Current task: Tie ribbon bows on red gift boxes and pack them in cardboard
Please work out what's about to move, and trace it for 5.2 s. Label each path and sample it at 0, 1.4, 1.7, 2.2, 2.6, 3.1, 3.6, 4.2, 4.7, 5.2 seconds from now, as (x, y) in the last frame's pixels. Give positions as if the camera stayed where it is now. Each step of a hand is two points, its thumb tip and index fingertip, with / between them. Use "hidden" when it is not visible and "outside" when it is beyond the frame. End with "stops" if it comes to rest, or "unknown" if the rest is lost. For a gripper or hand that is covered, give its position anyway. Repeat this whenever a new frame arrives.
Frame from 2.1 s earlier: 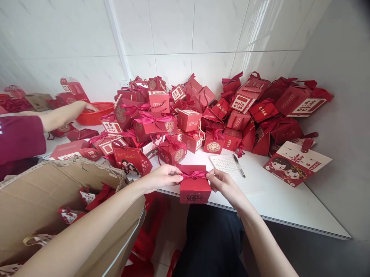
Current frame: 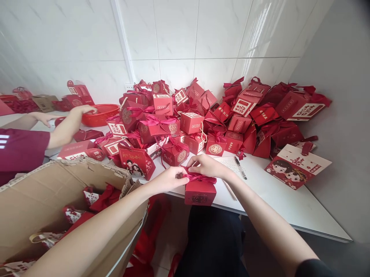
left hand: (190, 179)/(185, 182) (191, 177)/(185, 185) (191, 178)/(183, 184) (192, 180)/(183, 186) (191, 183)/(182, 186) (198, 179)/(196, 179) (200, 180)/(200, 181) (198, 180)/(199, 184) (199, 182)/(198, 183) (199, 183)/(199, 185)
right hand: (189, 170)/(187, 171) (209, 184)/(220, 196) (211, 183)/(222, 195) (216, 179)/(217, 187) (220, 181)/(222, 189) (199, 169)/(197, 170) (196, 172)/(193, 174) (194, 170)/(186, 171) (193, 154)/(193, 159) (211, 169)/(216, 171)

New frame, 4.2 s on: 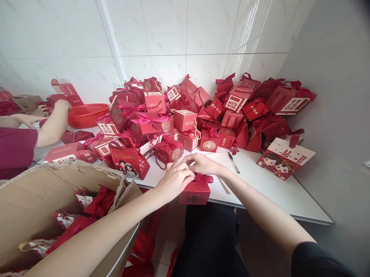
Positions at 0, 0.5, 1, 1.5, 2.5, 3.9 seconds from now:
red gift box with dark print and ribbon bow: (195, 190) (195, 189) (196, 188) (196, 187) (198, 186) (184, 183)
left hand: (192, 176)/(193, 180) (193, 178)/(192, 180) (193, 179)/(193, 181) (193, 178)/(193, 181) (187, 179)/(177, 182) (183, 169)/(186, 164)
right hand: (188, 168)/(180, 169) (186, 151)/(187, 156) (204, 165)/(209, 167) (205, 154)/(208, 157) (209, 174)/(218, 184) (175, 194)/(171, 192)

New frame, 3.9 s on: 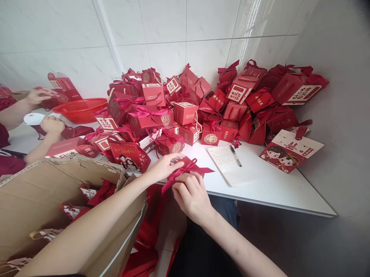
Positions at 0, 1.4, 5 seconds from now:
right hand: (175, 187)/(171, 185) (192, 195)/(203, 155) unknown

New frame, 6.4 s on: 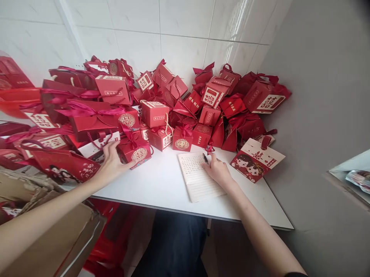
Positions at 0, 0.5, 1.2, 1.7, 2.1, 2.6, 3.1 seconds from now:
red gift box with gold emblem, bow and cord handle: (134, 149) (143, 156) (153, 172) (153, 172) (153, 172) (153, 172) (156, 172)
black and clear pen: (206, 160) (233, 173) (212, 172) (216, 161) (214, 166) (214, 167) (216, 165)
left hand: (136, 161)/(120, 141) (137, 164)/(131, 151) (138, 185)/(140, 163) (139, 183)/(141, 161) stops
right hand: (207, 164)/(209, 156) (214, 159)/(217, 156) (210, 158)/(208, 159) (198, 161)/(203, 165) (197, 165)/(203, 171) (197, 167)/(203, 172) (204, 162)/(209, 169)

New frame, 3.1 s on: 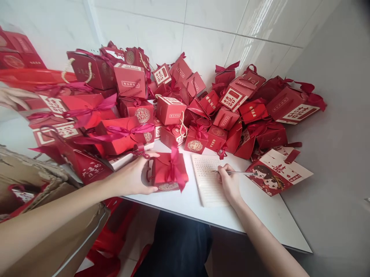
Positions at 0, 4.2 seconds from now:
black and clear pen: (232, 172) (239, 176)
left hand: (154, 186)/(158, 157) (101, 159)/(93, 145)

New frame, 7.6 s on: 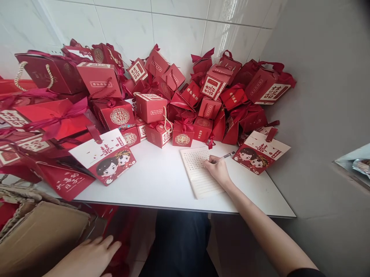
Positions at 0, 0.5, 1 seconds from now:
left hand: (107, 265)/(122, 248) (120, 234)/(131, 228) unknown
right hand: (207, 162)/(213, 166) (213, 156)/(218, 165) (207, 159)/(216, 167)

